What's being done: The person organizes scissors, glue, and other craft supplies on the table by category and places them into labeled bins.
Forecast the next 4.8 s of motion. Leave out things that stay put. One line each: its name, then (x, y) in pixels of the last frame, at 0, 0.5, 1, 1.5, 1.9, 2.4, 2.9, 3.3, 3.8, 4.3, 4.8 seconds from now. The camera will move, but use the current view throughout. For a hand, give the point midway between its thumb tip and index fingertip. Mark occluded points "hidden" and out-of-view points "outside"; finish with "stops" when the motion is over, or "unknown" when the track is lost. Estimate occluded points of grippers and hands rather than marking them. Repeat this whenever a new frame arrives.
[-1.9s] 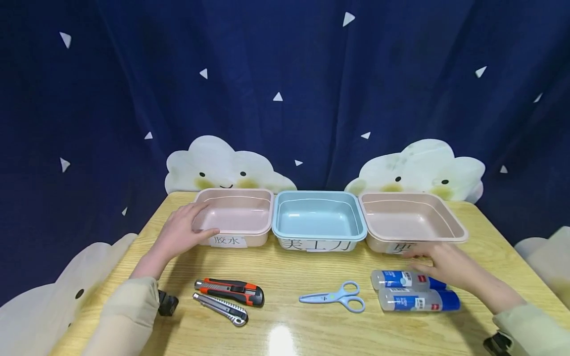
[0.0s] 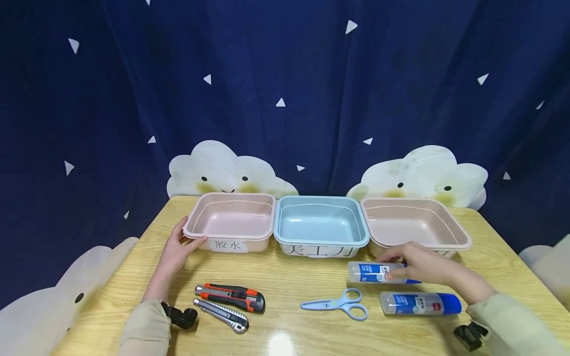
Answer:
clear glue bottle with blue cap: (384, 273) (341, 249) (307, 231) (273, 218) (248, 214) (230, 222) (229, 231) (229, 232) (229, 233) hidden hidden
right hand: (380, 269) (342, 247) (308, 228) (279, 217) (254, 212) (233, 218) (232, 230) (235, 233) (237, 235) (250, 225) (271, 223)

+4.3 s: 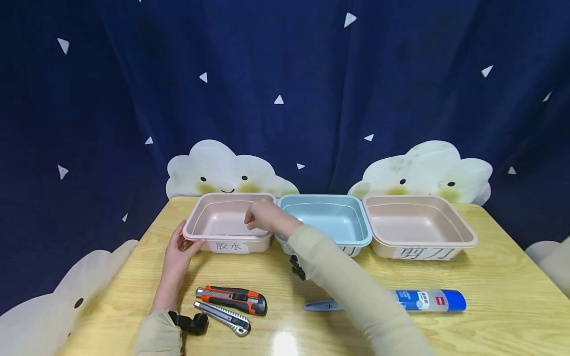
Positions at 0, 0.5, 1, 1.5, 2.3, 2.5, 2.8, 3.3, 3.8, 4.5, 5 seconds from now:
clear glue bottle with blue cap: (426, 301) (426, 301) (426, 301) (426, 301) (426, 301) (425, 302) (421, 299) (411, 290) (403, 282) (362, 260) (335, 247)
right hand: (250, 225) (271, 224) (315, 235) (357, 261) (419, 305) (422, 305) (419, 302) (410, 290) (401, 281) (368, 261) (341, 246)

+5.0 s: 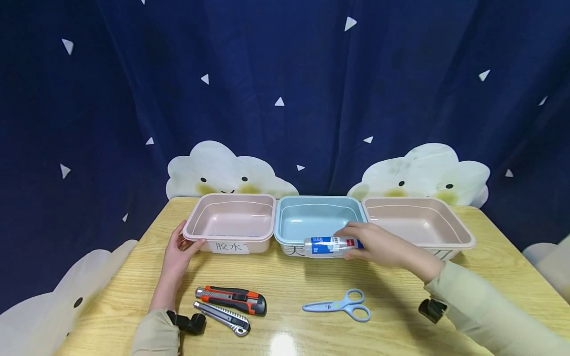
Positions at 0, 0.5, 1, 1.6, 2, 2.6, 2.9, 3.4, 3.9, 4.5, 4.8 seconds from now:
clear glue bottle with blue cap: (335, 246) (307, 235) (284, 223) (253, 216) (238, 215) (234, 218) (235, 218) (237, 222) (245, 219) stops
right hand: (340, 247) (314, 234) (291, 221) (262, 212) (247, 212) (242, 215) (240, 216) (245, 222) (246, 216) (250, 224) (242, 245)

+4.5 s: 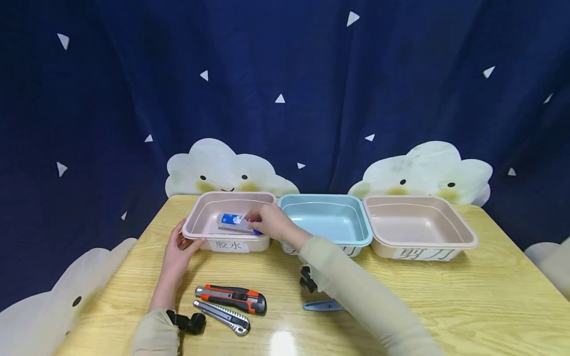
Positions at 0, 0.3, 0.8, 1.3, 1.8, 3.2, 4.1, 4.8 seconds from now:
orange and black utility knife: (232, 298) (232, 298) (232, 298) (232, 298) (231, 297) (267, 256) (308, 215) (314, 214)
right hand: (249, 223) (241, 245) (246, 271) (247, 295) (240, 303) (287, 255) (323, 217) (331, 215)

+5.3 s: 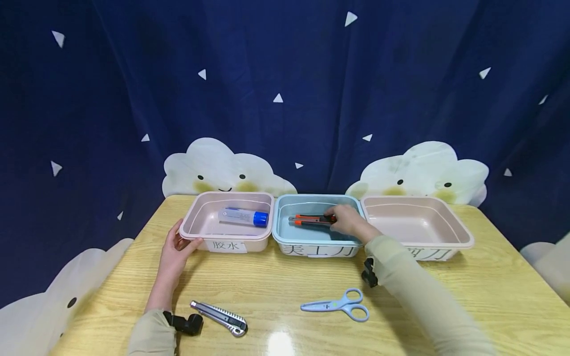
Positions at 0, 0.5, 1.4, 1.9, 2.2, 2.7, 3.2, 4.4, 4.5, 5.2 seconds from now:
silver and black utility knife: (220, 317) (220, 317) (220, 317) (220, 317) (220, 317) (220, 317) (218, 315) (257, 268) (261, 264) (296, 226)
right hand: (331, 221) (327, 225) (290, 225) (261, 262) (246, 286) (228, 321) (225, 320) (269, 270) (273, 267) (307, 228)

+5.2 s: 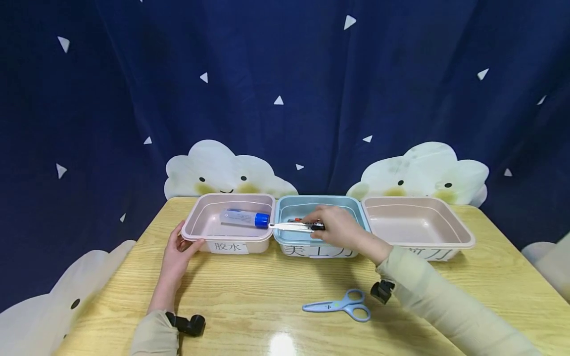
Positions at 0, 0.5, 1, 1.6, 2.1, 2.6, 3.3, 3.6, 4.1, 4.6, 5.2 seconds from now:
silver and black utility knife: (297, 226) (309, 222) (311, 229) (313, 232) stops
right hand: (308, 229) (319, 224) (321, 229) (321, 234) (322, 234) (324, 233) (328, 228) (334, 239) (338, 263) (337, 305) (338, 310)

